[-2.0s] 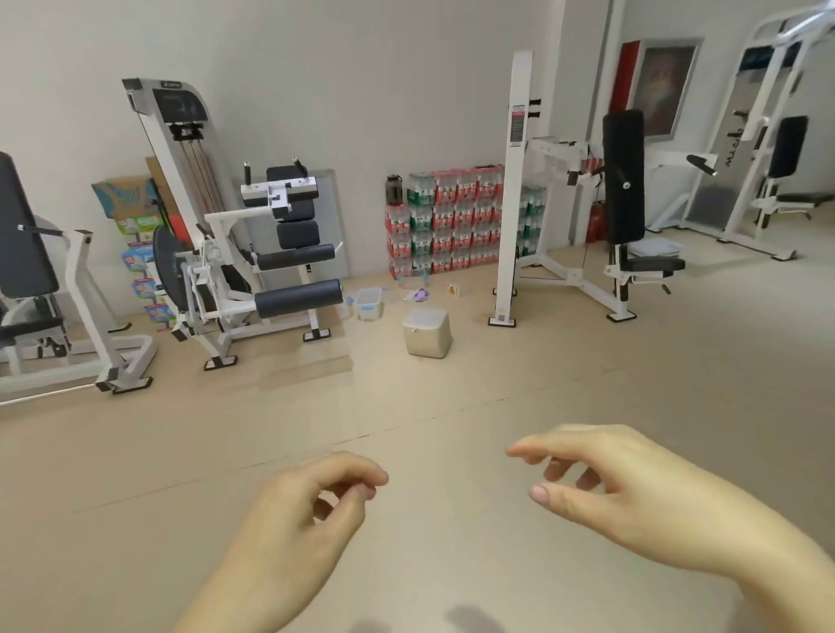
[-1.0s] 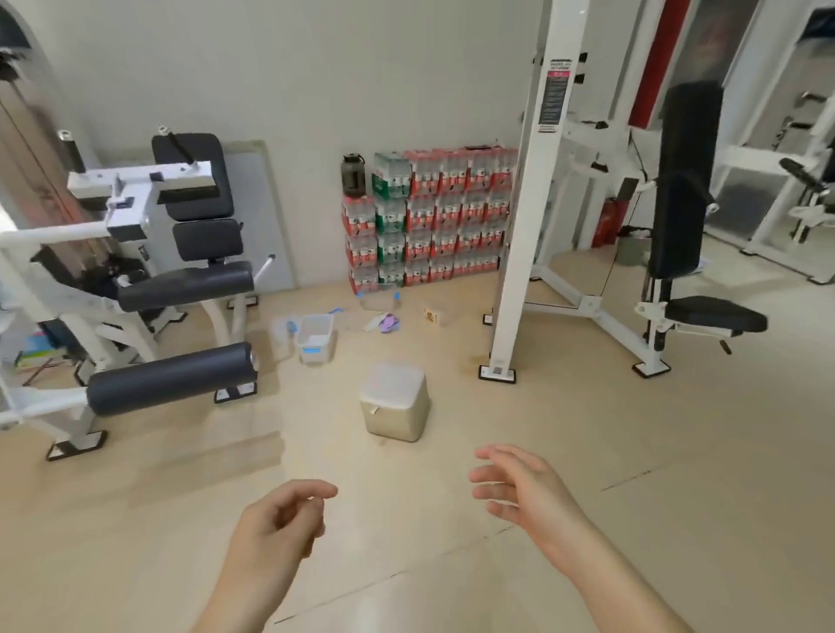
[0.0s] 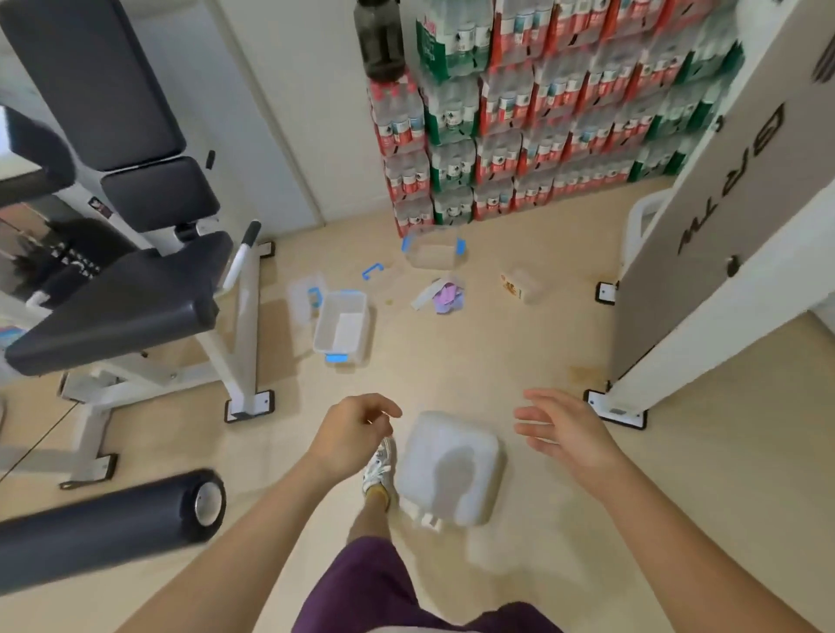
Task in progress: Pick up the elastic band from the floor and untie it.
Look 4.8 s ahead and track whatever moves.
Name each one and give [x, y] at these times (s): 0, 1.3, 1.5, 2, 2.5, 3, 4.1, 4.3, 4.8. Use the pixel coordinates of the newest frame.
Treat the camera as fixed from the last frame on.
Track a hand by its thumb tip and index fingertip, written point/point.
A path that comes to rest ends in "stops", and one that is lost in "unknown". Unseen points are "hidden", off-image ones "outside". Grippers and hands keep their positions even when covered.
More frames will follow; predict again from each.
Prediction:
pink elastic band: [446, 295] [446, 295] [446, 295] [442, 302] [449, 276] [444, 244] [446, 210] [459, 225] [473, 285]
lavender-blue elastic band: [449, 305] [449, 305] [449, 305] [445, 309] [448, 291] [439, 252] [438, 248] [419, 231] [427, 249]
pale grey-green elastic band: [429, 292] [429, 292] [429, 292] [429, 292] [432, 284] [435, 274] [423, 249] [419, 256] [412, 257]
left hand: [378, 422]/[403, 419] [435, 281]/[440, 277] [443, 297]/[440, 289] [441, 310]/[431, 290] [441, 284]/[443, 287] [436, 251]/[441, 246] [436, 245]/[434, 232] [414, 233]/[414, 225] [422, 245]/[420, 239]
right hand: [534, 402]/[522, 398] [456, 275]/[458, 257] [460, 291]/[464, 277] [445, 300]/[438, 288] [454, 278]/[451, 276] [446, 244]/[442, 246] [434, 242]/[428, 244] [460, 219]/[456, 226] [466, 270]/[468, 270]

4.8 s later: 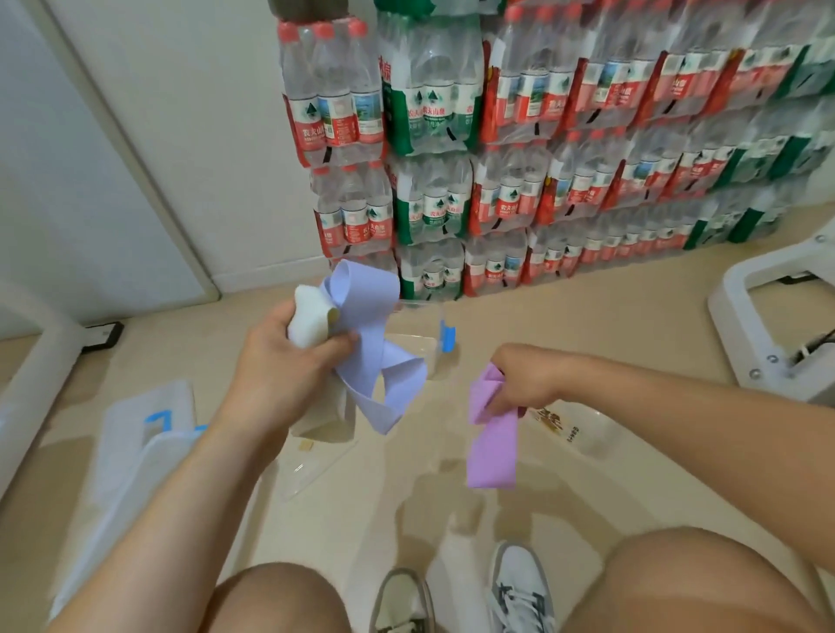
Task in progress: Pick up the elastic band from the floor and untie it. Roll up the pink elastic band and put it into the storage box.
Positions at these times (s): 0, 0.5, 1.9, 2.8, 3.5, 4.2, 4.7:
lavender-blue elastic band: [374, 346] [394, 402] [413, 382] [404, 464] stops
pale grey-green elastic band: [320, 372] [352, 409] [317, 484] [315, 514] [339, 502] stops
left hand: [355, 334]/[348, 315] [392, 389]/[381, 371] [346, 390]/[362, 381] [274, 491]/[273, 478] [190, 462]/[255, 447] [454, 425]/[471, 428] [524, 484]/[525, 467]
right hand: [489, 406]/[494, 408] [483, 392]/[496, 378] [368, 344]/[342, 319] [405, 506]/[409, 488] [394, 436]/[380, 429] [579, 474]/[572, 446] [533, 477]/[527, 460]

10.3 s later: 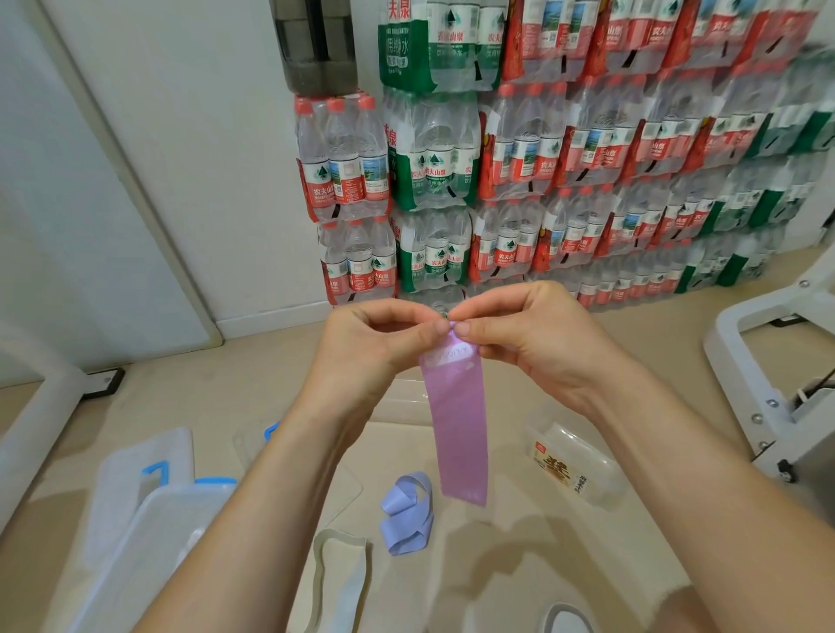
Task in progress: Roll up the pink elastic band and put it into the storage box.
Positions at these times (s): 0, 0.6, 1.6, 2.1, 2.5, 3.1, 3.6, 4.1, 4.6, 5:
pink elastic band: [457, 411] [448, 407] [463, 401] [438, 384] [453, 398] [458, 395] [426, 383] [455, 389] [454, 377] [449, 374]
left hand: [453, 329]/[450, 325] [442, 325]/[436, 311] [436, 318]/[440, 310] [433, 321]/[433, 306] [440, 318]/[439, 304] [439, 328]/[436, 307] [432, 311]/[436, 305] [439, 318]/[440, 305] [430, 314]/[433, 306] [439, 321]/[435, 300]
right hand: [453, 333]/[447, 319] [441, 326]/[438, 323] [447, 317]/[446, 310] [446, 326]/[439, 314] [451, 318]/[447, 308] [450, 320]/[443, 310] [448, 316]/[435, 306] [453, 314]/[444, 304] [445, 329]/[435, 306] [450, 302]/[438, 309]

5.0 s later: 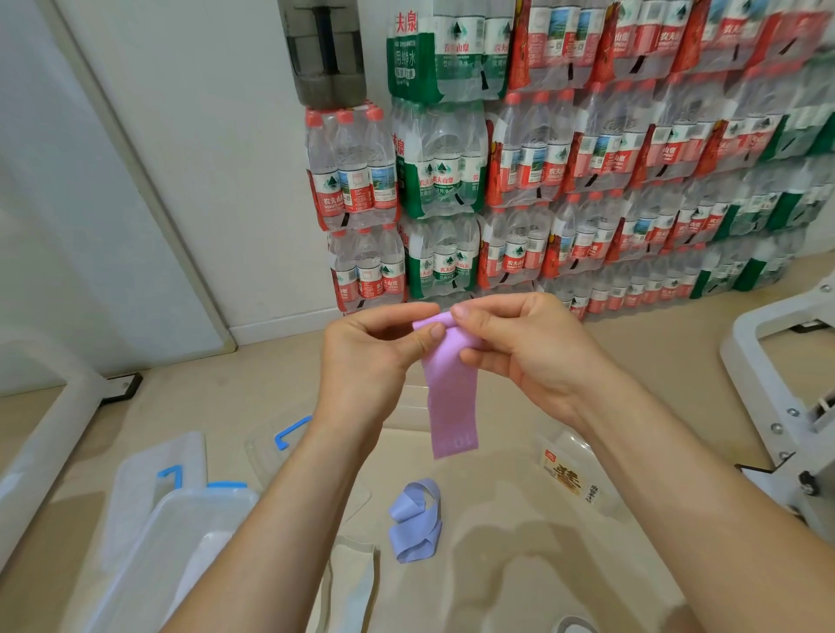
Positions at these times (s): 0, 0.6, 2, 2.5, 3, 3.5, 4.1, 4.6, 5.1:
pink elastic band: [451, 382] [437, 394] [459, 376] [453, 380] [442, 385] [453, 375] [487, 421] [486, 424] [465, 373]
left hand: [441, 330]/[438, 309] [446, 327]/[449, 307] [453, 333]/[449, 311] [453, 330]/[455, 305] [448, 317]/[455, 315] [453, 332]/[451, 313] [496, 442]/[520, 341] [470, 437]/[501, 328] [439, 317]/[446, 331]
right hand: [452, 310]/[440, 317] [453, 315]/[446, 310] [460, 319]/[449, 314] [458, 306]/[448, 301] [455, 312]/[452, 309] [452, 330]/[455, 305] [466, 387]/[436, 335] [463, 378]/[424, 348] [453, 335]/[450, 320]

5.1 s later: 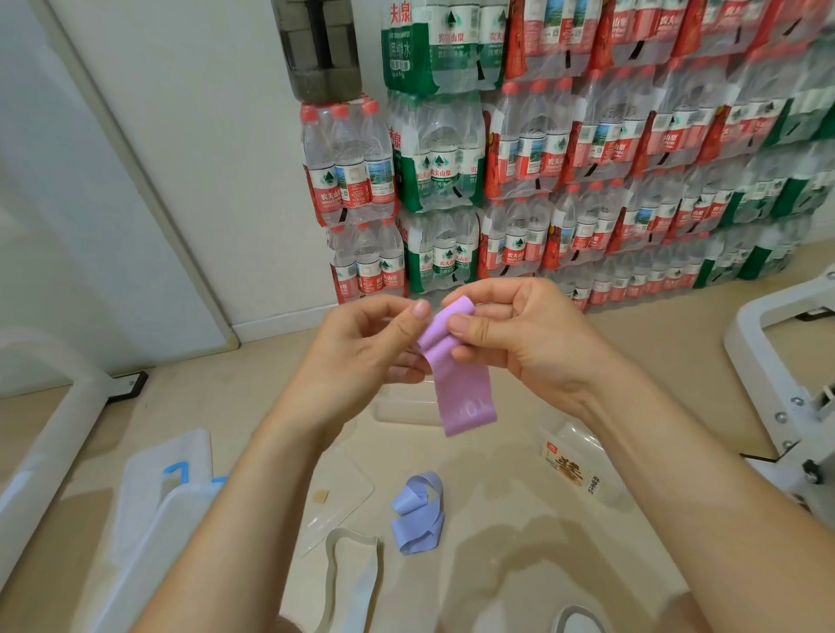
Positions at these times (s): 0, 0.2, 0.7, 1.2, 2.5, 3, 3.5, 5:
pink elastic band: [458, 365] [458, 367] [461, 378] [457, 367] [451, 369] [459, 355] [460, 368] [450, 349]
left hand: [430, 310]/[439, 324] [434, 323]/[439, 321] [447, 337]/[441, 321] [428, 336]/[459, 315] [449, 338]/[442, 295] [463, 340]/[449, 299] [461, 335]/[461, 318] [438, 312]/[440, 304]
right hand: [445, 327]/[442, 313] [442, 327]/[443, 312] [445, 332]/[437, 322] [453, 355]/[444, 325] [443, 324]/[437, 330] [454, 313]/[454, 296] [450, 330]/[445, 308] [451, 316]/[439, 311]

